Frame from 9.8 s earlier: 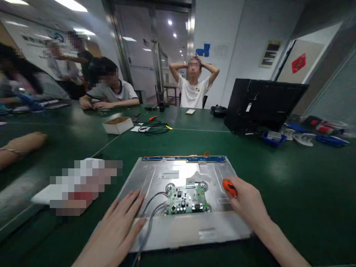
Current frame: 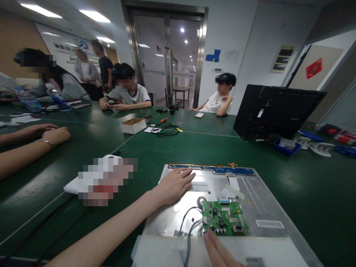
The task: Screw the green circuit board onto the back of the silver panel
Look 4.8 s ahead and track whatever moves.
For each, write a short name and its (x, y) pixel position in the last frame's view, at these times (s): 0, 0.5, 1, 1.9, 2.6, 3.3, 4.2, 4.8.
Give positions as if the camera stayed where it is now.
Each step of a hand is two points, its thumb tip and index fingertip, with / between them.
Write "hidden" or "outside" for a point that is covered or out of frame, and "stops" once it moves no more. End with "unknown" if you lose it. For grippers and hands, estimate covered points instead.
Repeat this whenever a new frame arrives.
silver display panel: (214, 219) (193, 214) (189, 211) stops
green circuit board: (224, 218) (224, 218) (224, 218) (224, 218) (224, 218) (224, 218) (224, 218) (191, 211)
orange and black screwdriver: hidden hidden (247, 236) (219, 206) (221, 207) (220, 191) (182, 181) (202, 210)
left hand: (192, 185)/(196, 177) (171, 178)/(176, 174) (165, 184)/(168, 186) (159, 215)/(163, 218) (181, 186)/(185, 186) (177, 181)/(178, 183) stops

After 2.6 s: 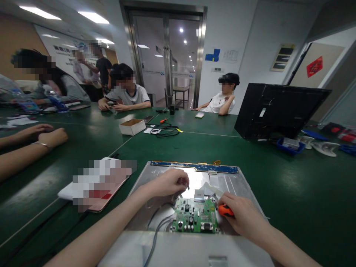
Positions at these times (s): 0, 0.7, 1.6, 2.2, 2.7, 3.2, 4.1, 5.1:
green circuit board: (196, 216) (196, 216) (196, 216) (194, 217) (192, 208) (194, 193) (194, 216) (203, 210)
orange and black screwdriver: (225, 211) (224, 194) (183, 184) (205, 216) (205, 220) (211, 185) (208, 230) (228, 201)
left hand: (183, 189)/(187, 189) (178, 184)/(179, 186) (176, 184)/(177, 186) (176, 185)/(177, 186) (177, 184)/(178, 183) (177, 181)/(177, 183) (179, 180)/(177, 183) (176, 185)/(179, 183)
right hand: (230, 217)/(218, 211) (224, 198)/(216, 196) (184, 188)/(182, 186) (198, 231)/(192, 204) (200, 220)/(197, 214) (203, 184)/(204, 185) (210, 238)/(204, 226) (222, 202)/(216, 189)

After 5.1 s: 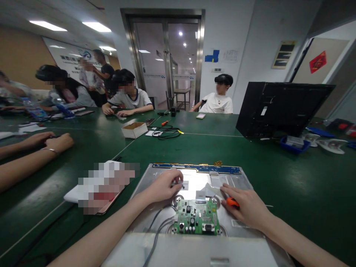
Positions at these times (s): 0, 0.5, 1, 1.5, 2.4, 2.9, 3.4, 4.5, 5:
silver display panel: (194, 218) (202, 213) stops
orange and black screwdriver: (231, 202) (237, 196) (217, 173) (220, 180) (219, 180) (219, 180) (219, 178) (198, 161) (196, 172)
small black screw: (183, 186) (183, 186) (188, 180) (187, 194) (188, 198) (187, 197) (188, 196) (182, 200) (181, 201)
left hand: (179, 186)/(181, 184) (181, 185)/(187, 180) (185, 181)/(185, 182) (189, 191)/(187, 191) (189, 198)/(189, 197) (188, 197)/(189, 197) (186, 198)/(189, 197) stops
right hand: (225, 203)/(219, 190) (232, 197)/(225, 190) (219, 153)/(207, 172) (220, 160)/(208, 178) (220, 160)/(209, 178) (220, 160)/(210, 177) (221, 159)/(211, 177) (190, 164)/(200, 152) (193, 178)/(198, 160)

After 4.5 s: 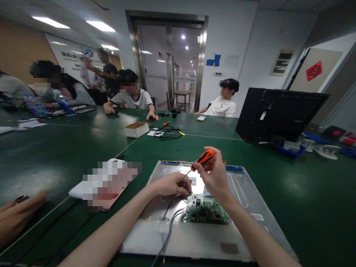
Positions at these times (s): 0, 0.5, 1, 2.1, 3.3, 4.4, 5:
orange and black screwdriver: (201, 160) (200, 171) (199, 171) (197, 169) stops
right hand: (195, 163)/(204, 152) (197, 176)/(202, 159) (196, 176)/(200, 159) (196, 179)/(199, 157) stops

